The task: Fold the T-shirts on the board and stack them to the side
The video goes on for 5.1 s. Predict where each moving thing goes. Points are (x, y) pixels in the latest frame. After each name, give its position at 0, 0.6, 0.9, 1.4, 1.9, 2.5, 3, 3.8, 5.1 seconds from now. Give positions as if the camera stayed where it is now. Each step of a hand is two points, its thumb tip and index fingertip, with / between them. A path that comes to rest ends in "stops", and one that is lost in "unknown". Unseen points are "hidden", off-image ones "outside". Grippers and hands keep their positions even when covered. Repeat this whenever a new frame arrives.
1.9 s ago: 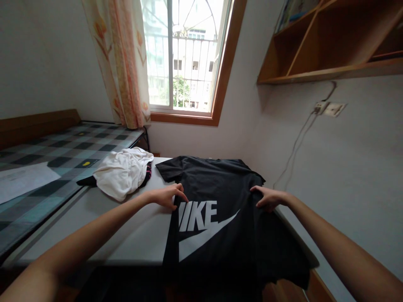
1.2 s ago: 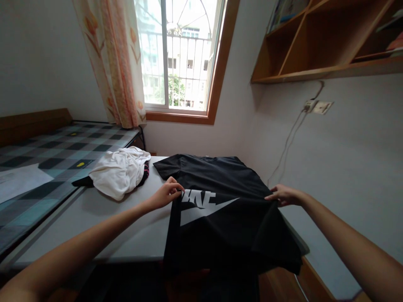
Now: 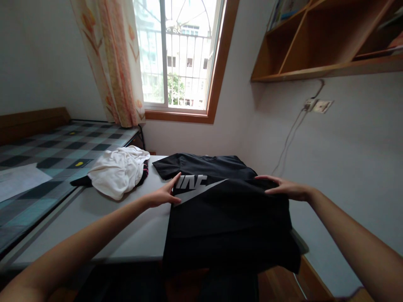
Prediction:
black Nike T-shirt: (224, 201) (221, 206) (222, 208) (220, 210) (216, 209) (210, 204) (209, 199) (205, 199) (207, 203)
left hand: (182, 201)/(185, 175) (174, 210)/(185, 192) (176, 228)/(188, 211) (181, 193)/(185, 190) (180, 177)/(178, 167) (176, 171)/(174, 163) (192, 170)/(186, 162) (188, 183)/(190, 176) (185, 181)/(186, 176)
right hand: (266, 192)/(255, 181) (275, 201)/(264, 197) (266, 202)/(272, 200) (236, 177)/(237, 176) (220, 173)/(224, 168) unknown

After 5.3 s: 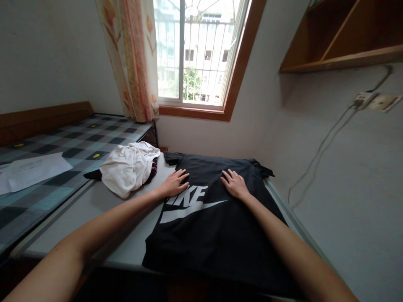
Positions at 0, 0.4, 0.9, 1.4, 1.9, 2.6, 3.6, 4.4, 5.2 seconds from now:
black Nike T-shirt: (215, 211) (217, 214) (219, 221) (218, 220) (216, 216) (210, 216) stops
white T-shirt: (128, 168) (128, 168) (128, 168) (128, 168) (128, 168) (124, 166) (163, 174) (162, 175) (152, 176)
left hand: (189, 185)/(190, 176) (190, 191)/(189, 178) (191, 210)/(190, 191) (196, 183)/(195, 173) (196, 182)/(194, 172) (147, 155)/(135, 148) (182, 156)/(182, 155) (154, 153)/(152, 152) (206, 180)/(205, 178)
right hand: (222, 179)/(224, 172) (240, 179)/(244, 173) (246, 191)/(250, 183) (234, 175)/(240, 171) (236, 177)/(241, 173) (241, 179)/(242, 176) (231, 179)/(228, 177) (231, 179)/(229, 177) (189, 181)/(188, 171)

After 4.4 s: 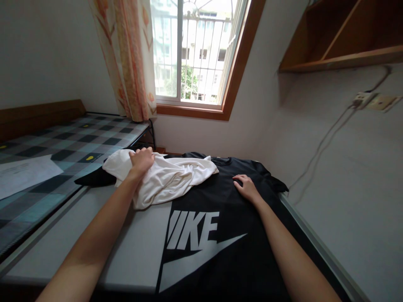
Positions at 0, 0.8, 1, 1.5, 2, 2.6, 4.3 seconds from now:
white T-shirt: (162, 178) (153, 182) (166, 184) (173, 172) (161, 168) (201, 178) (201, 186)
left hand: (154, 154)/(152, 153) (213, 185)/(211, 183) (194, 160)/(197, 156) (156, 165)/(157, 157) (187, 160)/(197, 155) (189, 182)/(195, 167) (177, 166)/(182, 166)
right hand: (234, 181)/(232, 179) (192, 185)/(191, 174) (201, 161)/(199, 160) (219, 149)/(215, 151) (180, 174)/(185, 161) (240, 138)/(235, 141) (258, 155)/(253, 155)

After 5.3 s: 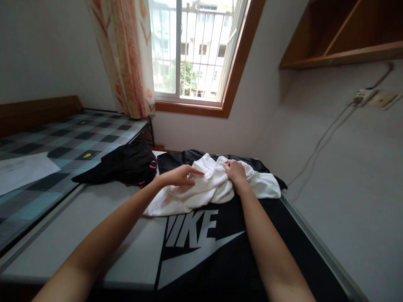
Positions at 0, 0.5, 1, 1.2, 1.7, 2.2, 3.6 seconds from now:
white T-shirt: (207, 186) (201, 184) (202, 186) (202, 185) (202, 182) (203, 178) (213, 181)
left hand: (193, 184)/(205, 176) (173, 164)/(188, 159) (184, 169)/(196, 162) (185, 172)/(184, 156) (177, 168)/(183, 159) (174, 154)/(175, 156) (195, 207)/(202, 180)
right hand: (224, 164)/(224, 164) (221, 169)/(220, 167) (217, 169)/(214, 164) (225, 167)/(228, 160) (245, 154)/(244, 153) (271, 153)/(276, 154) (238, 153)/(235, 154)

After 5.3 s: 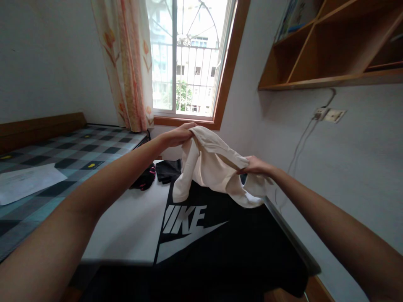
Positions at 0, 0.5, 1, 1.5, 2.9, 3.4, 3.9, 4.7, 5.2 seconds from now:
white T-shirt: (211, 168) (201, 181) (221, 145) (220, 207) (205, 206) (204, 202) (204, 204) (206, 202) (205, 196)
left hand: (199, 136)/(201, 135) (172, 185)/(173, 180) (187, 125)/(189, 120) (186, 130)/(194, 125) (176, 166)/(174, 166) (185, 154)/(183, 159) (178, 159)/(174, 161) (162, 160)/(167, 152) (157, 157)/(159, 156)
right hand: (237, 173)/(238, 165) (227, 190)/(227, 186) (260, 135)/(260, 130) (285, 147)/(278, 138) (224, 170)/(225, 167) (238, 156)/(236, 158) (227, 169)/(229, 166) (248, 172)/(255, 172) unknown

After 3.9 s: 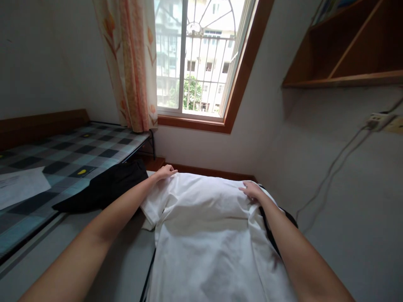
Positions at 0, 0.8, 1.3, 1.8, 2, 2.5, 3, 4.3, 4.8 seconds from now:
white T-shirt: (208, 235) (210, 238) (211, 242) (210, 240) (211, 244) (212, 257) (210, 271) outside outside
left hand: (178, 173)/(174, 175) (155, 179)/(164, 165) (149, 175)/(154, 171) (157, 179)/(158, 177) (177, 204)/(177, 200) (178, 215)/(178, 214) (164, 218)/(165, 207) outside/(161, 301) outside
right hand: (239, 188)/(242, 184) (270, 199)/(279, 198) unknown

